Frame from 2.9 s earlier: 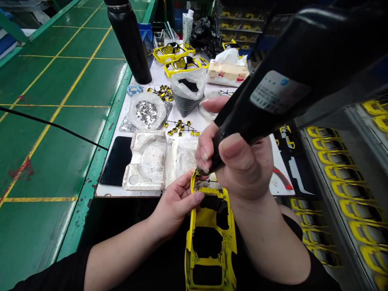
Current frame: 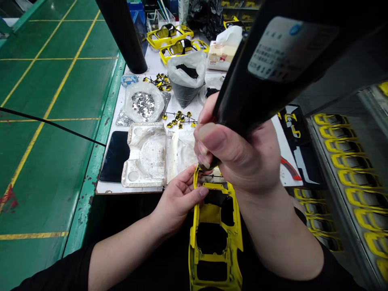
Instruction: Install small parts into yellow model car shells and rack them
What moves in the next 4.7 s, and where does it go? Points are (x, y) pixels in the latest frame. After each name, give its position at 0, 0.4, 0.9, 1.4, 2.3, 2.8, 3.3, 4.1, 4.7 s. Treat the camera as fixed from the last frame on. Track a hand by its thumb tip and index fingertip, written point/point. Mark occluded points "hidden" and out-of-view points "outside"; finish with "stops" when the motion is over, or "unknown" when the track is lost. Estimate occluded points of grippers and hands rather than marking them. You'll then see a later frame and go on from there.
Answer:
yellow model car shell: (213, 233) (213, 233) (214, 233) (213, 233) (245, 233) (255, 239) (254, 242) (255, 246) (234, 239)
black electric screwdriver: (273, 69) (275, 66) (273, 66) (275, 64) outside stops
left hand: (211, 189)/(210, 164) (210, 190)/(209, 164) (211, 189)/(209, 164) (211, 188)/(208, 166) (239, 201)/(224, 165) (248, 198)/(245, 176) (245, 202)/(240, 169) (242, 200)/(249, 183) (199, 200)/(223, 177)
right hand: (183, 131)/(209, 129) (188, 119)/(211, 136) (183, 128)/(218, 146) (182, 115)/(208, 134) (257, 242)/(233, 199) (267, 244)/(241, 203) (266, 251)/(242, 205) (259, 254)/(235, 208) (246, 242)/(224, 231)

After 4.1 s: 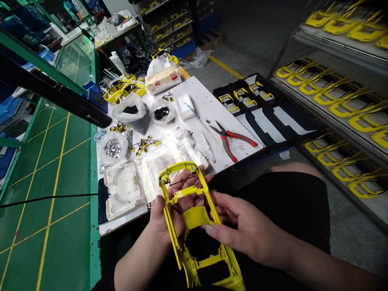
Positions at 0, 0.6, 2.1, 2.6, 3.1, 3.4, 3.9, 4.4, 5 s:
yellow model car shell: (198, 226) (188, 228) (170, 200) (172, 201) (168, 203) (169, 203) (172, 202) stops
left hand: (160, 195)/(189, 175) (141, 208)/(174, 179) (151, 199)/(178, 183) (153, 199)/(178, 183) (150, 201)/(175, 184) (150, 202)/(177, 184) (153, 199)/(179, 183) (153, 200)/(179, 185) (156, 201)/(181, 183)
right hand: (205, 231)/(191, 200) (196, 226)/(191, 224) (135, 118)/(138, 112) (131, 110)/(135, 105) (128, 112)/(131, 107) (125, 114)/(129, 109) (133, 113)/(138, 110) (134, 152)/(137, 143) (92, 140)/(98, 136)

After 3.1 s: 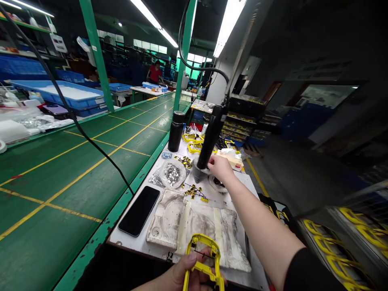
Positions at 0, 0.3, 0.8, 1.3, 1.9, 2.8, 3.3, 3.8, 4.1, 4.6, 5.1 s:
yellow model car shell: (203, 273) (203, 273) (203, 276) (203, 279) (203, 278) (203, 273) (204, 277) (202, 283) (202, 283) (203, 282) outside
black electric screwdriver: (210, 136) (210, 136) (210, 136) (210, 136) (210, 136) (210, 136) (202, 118) (208, 120) (211, 120) (217, 120) (215, 157)
right hand: (204, 161)/(207, 159) (203, 162)/(205, 160) (212, 168)/(213, 167) (203, 197)/(205, 190) (180, 162)/(182, 161) (195, 165)/(197, 165) (181, 186)/(179, 174) (178, 185)/(180, 173) (185, 173)/(187, 165) (199, 164)/(205, 155) (214, 166)/(206, 148)

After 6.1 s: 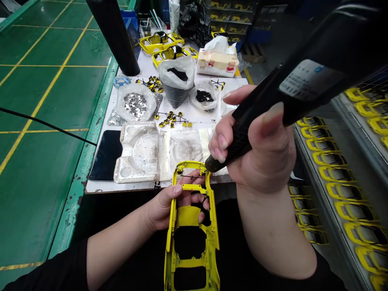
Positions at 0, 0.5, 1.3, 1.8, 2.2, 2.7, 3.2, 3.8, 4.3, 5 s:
yellow model car shell: (192, 230) (190, 229) (190, 228) (190, 228) (190, 229) (191, 229) (191, 228) (191, 228) (198, 235) (208, 221)
black electric screwdriver: (291, 91) (311, 96) (284, 92) (282, 94) (282, 97) (286, 101) (283, 102) (282, 97) hidden hidden
left hand: (182, 188)/(201, 175) (180, 189)/(198, 173) (182, 189)/(201, 175) (183, 188)/(201, 175) (183, 188)/(201, 176) (184, 188)/(200, 176) (184, 187)/(201, 176) (184, 186)/(202, 176) (187, 191)/(210, 189) (200, 185)/(214, 160)

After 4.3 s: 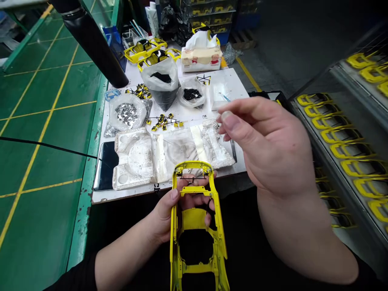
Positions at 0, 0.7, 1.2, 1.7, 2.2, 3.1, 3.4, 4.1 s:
yellow model car shell: (196, 230) (200, 215) (180, 169) (193, 153) (176, 156) (169, 154) stops
thin blue brush: (225, 98) (225, 98) (225, 98) (225, 98) (225, 98) (225, 98) (226, 104) (233, 106)
left hand: (178, 190)/(203, 185) (184, 182)/(201, 155) (151, 213)/(136, 129) (125, 188)/(127, 192) (142, 178)/(124, 168) (141, 178)/(118, 162) (139, 179)/(118, 162) (137, 177)/(118, 162)
right hand: (219, 117)/(221, 113) (237, 159)/(231, 147) (177, 190)/(181, 127) (196, 161)/(179, 121) (179, 165)/(161, 141) (173, 165)/(155, 138) (219, 112)/(225, 101) (235, 108)/(232, 110)

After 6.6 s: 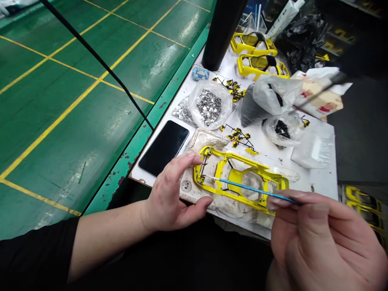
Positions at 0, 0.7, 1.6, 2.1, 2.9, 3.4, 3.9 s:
thin blue brush: (253, 190) (266, 179) (260, 177) (264, 178) (375, 174) (366, 179) (360, 176)
left hand: (209, 202)/(194, 155) (208, 202)/(194, 156) (208, 202)/(193, 155) (206, 201)/(193, 155) (217, 105)/(204, 107) (205, 109)/(202, 115) (209, 108)/(205, 114)
right hand: (306, 202)/(301, 199) (314, 194)/(310, 193) (293, 188)/(299, 185) (301, 193)/(304, 190) (378, 193)/(368, 177) (363, 191)/(350, 175) (357, 187)/(345, 173)

